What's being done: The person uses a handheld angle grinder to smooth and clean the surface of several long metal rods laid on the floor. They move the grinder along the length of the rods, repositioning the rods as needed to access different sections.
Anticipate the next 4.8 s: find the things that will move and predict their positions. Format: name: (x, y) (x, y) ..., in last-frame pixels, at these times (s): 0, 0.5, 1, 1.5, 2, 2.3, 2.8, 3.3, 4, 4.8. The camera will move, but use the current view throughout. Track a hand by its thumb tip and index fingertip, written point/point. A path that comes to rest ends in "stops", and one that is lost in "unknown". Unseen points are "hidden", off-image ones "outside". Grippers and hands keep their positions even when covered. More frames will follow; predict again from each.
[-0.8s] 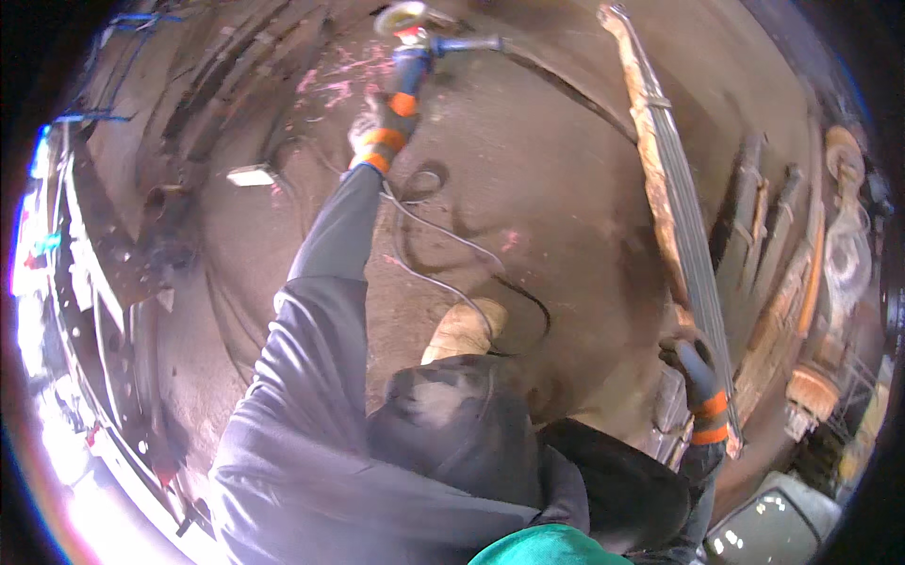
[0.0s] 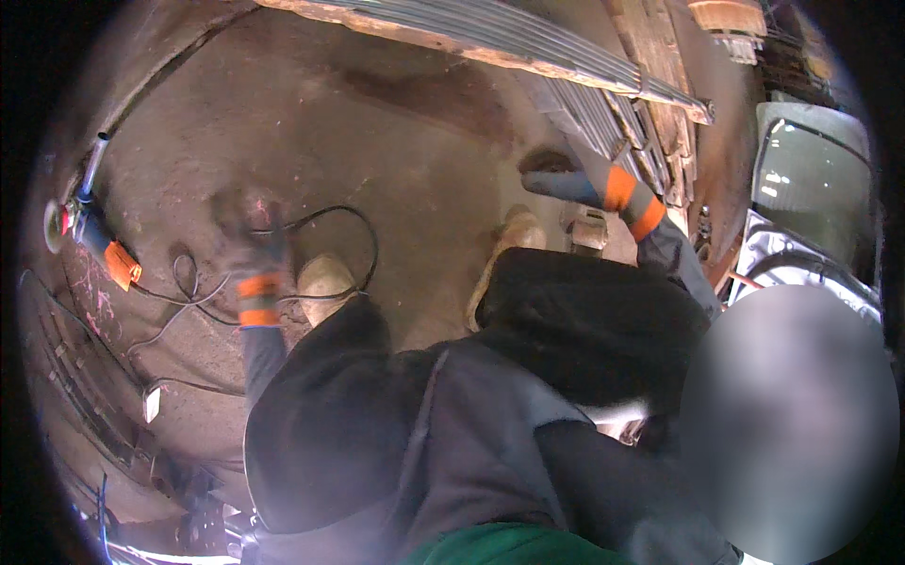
grey steel leaf spring pack: (467, 31) (467, 31) (467, 31) (467, 31) (468, 31) (437, 42) (436, 47) (437, 80) (465, 104) (365, 120)
left hand: (273, 206)/(237, 184) (335, 248)/(325, 234) (272, 308)/(253, 294) (544, 44)/(547, 11) (521, 16)/(494, 12) (519, 25)/(495, 17) (519, 36)/(511, 23) (464, 101)/(476, 64) (465, 129)/(483, 80) unknown
right hand: (530, 182)/(523, 167) (553, 196)/(552, 186) (617, 174)/(618, 170) (612, 171)/(616, 170) (683, 133)/(678, 125) (702, 108)/(690, 94) (740, 125)/(722, 109) (711, 226)/(724, 219) (701, 287)/(694, 270) (659, 289)/(672, 283)

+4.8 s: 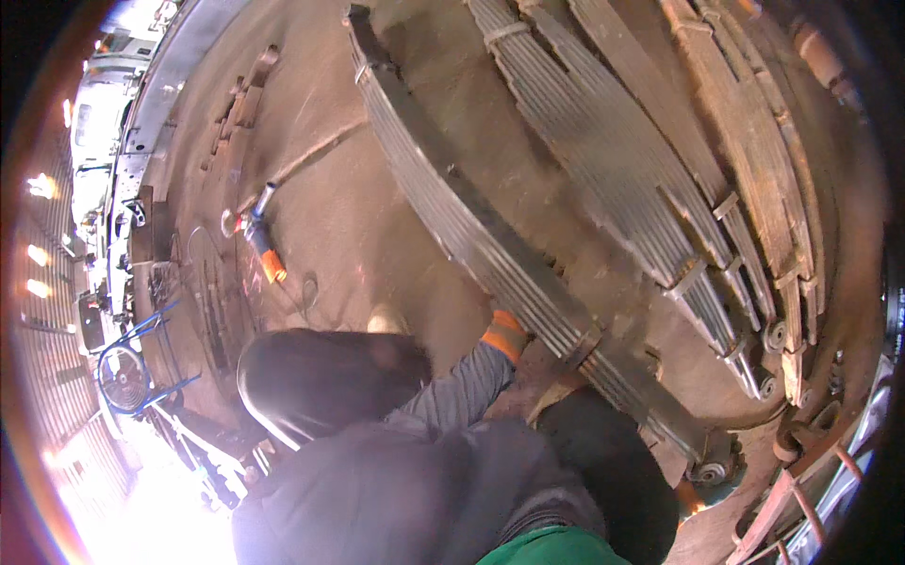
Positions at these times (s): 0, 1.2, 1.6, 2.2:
grey steel leaf spring pack: (460, 223) (419, 216) (457, 219) (421, 218)
right hand: (719, 459)/(743, 455) (741, 407)/(727, 416) (745, 380)/(737, 390) (565, 336)/(555, 316)

